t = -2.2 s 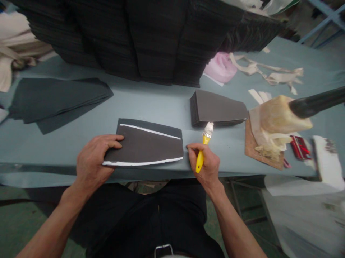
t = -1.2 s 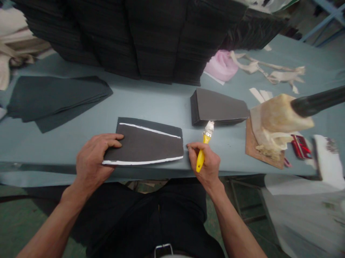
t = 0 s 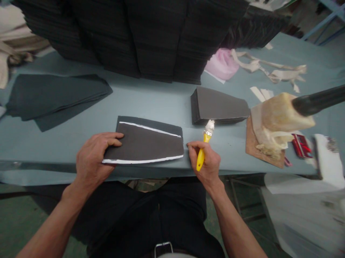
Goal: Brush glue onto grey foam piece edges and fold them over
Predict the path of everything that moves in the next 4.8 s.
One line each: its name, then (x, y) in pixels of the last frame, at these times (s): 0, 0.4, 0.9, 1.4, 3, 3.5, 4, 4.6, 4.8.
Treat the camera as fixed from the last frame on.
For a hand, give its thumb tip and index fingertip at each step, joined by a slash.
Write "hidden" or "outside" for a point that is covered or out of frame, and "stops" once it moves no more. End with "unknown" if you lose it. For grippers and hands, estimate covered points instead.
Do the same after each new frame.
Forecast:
grey tapered foam piece: (147, 143) (147, 143) (147, 143) (147, 144) (134, 157) (130, 166) (135, 166) (149, 175) (147, 156)
yellow-handled glue brush: (205, 144) (205, 144) (205, 144) (205, 145) (217, 151) (214, 159) (212, 170) (237, 184) (233, 167)
right hand: (191, 147)/(190, 147) (191, 147)/(190, 147) (191, 147)/(190, 147) (191, 147)/(190, 147) (190, 157)/(192, 160) (181, 168)/(184, 177) (184, 175)/(189, 185) (195, 183)/(199, 181) (196, 164)/(211, 176)

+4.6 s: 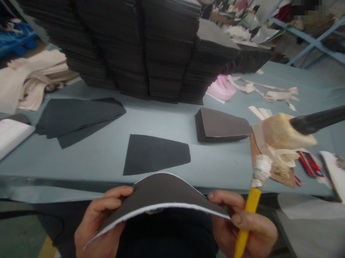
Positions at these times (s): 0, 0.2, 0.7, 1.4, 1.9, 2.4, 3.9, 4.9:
grey tapered foam piece: (161, 193) (159, 174) (154, 148) (158, 149) stops
yellow-handled glue brush: (251, 206) (244, 187) (209, 149) (204, 145) stops
left hand: (126, 206)/(117, 209) (124, 183)/(118, 185) (128, 148)/(116, 144) (133, 149)/(131, 147) (134, 151)/(132, 150) stops
right hand: (207, 203)/(212, 201) (207, 183)/(223, 196) (190, 152)/(198, 154) (188, 150)/(195, 153) stops

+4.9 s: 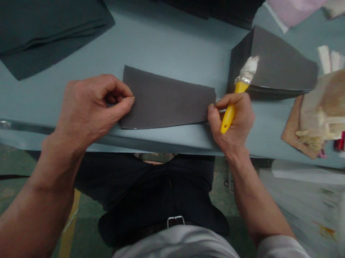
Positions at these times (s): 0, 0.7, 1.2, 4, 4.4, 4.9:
yellow-handled glue brush: (238, 94) (238, 94) (237, 94) (232, 94) (230, 95) (228, 95)
right hand: (210, 106)/(217, 109) (211, 108)/(218, 110) (210, 109)/(216, 109) (214, 112)/(212, 113) (214, 113)/(208, 115) (213, 113)/(207, 118)

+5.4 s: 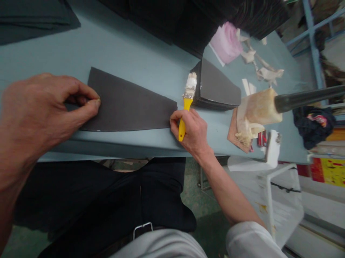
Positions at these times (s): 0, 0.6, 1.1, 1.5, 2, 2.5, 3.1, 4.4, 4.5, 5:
grey tapered foam piece: (129, 105) (131, 106) (132, 106) (134, 108) (134, 109) (133, 107) (132, 108) (134, 109) (135, 109) (138, 109)
yellow-handled glue brush: (187, 106) (192, 105) (188, 107) (188, 109) (188, 110) (189, 110) (184, 100) (171, 104) stops
left hand: (94, 100)/(95, 100) (94, 102)/(95, 101) (94, 101)/(95, 102) (95, 101)/(94, 105) (94, 99)/(93, 103) (94, 98)/(92, 102) (93, 100)/(93, 102) (93, 98)/(92, 100) (92, 98)/(91, 100) (112, 102)/(113, 100)
right hand: (175, 119)/(171, 122) (174, 119)/(172, 117) (174, 118)/(170, 122) (174, 120)/(170, 124) (174, 120)/(170, 123) (176, 120)/(171, 123) (163, 115)/(164, 116) (155, 122)/(157, 118) stops

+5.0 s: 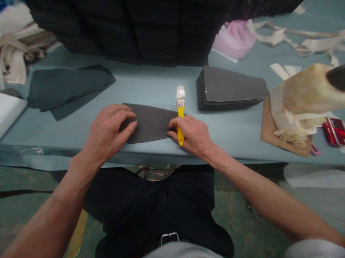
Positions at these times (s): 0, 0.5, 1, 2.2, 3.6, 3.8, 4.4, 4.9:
yellow-handled glue brush: (181, 115) (182, 115) (185, 113) (179, 113) (174, 114) (178, 114) (186, 114) (161, 113)
left hand: (134, 121)/(136, 120) (142, 125)/(143, 119) (149, 132)/(148, 115) (154, 131)/(145, 113) (150, 132)/(147, 114) (149, 132)/(149, 114) (141, 132)/(143, 116) (141, 133)/(144, 116)
right hand: (170, 131)/(171, 128) (170, 130)/(171, 128) (170, 131)/(174, 129) (160, 131)/(168, 126) (160, 136)/(164, 126) (166, 135)/(167, 128) (176, 133)/(176, 126) (151, 135)/(152, 125)

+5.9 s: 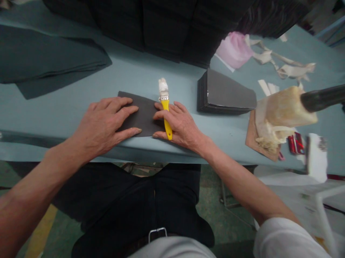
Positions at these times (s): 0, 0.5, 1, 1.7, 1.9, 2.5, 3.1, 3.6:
yellow-handled glue brush: (165, 108) (180, 110) (192, 114) (193, 115) (183, 112) (178, 114) stops
left hand: (138, 128)/(140, 109) (137, 127)/(140, 108) (138, 127)/(140, 108) (139, 128)/(141, 109) (139, 128)/(140, 109) (138, 128)/(139, 109) (160, 131)/(161, 112) (164, 130)/(166, 112)
right hand: (151, 138)/(153, 120) (163, 135)/(167, 121) (177, 132)/(179, 124) (178, 128)/(178, 125) (168, 129)/(170, 122) (167, 129)/(165, 125) stops

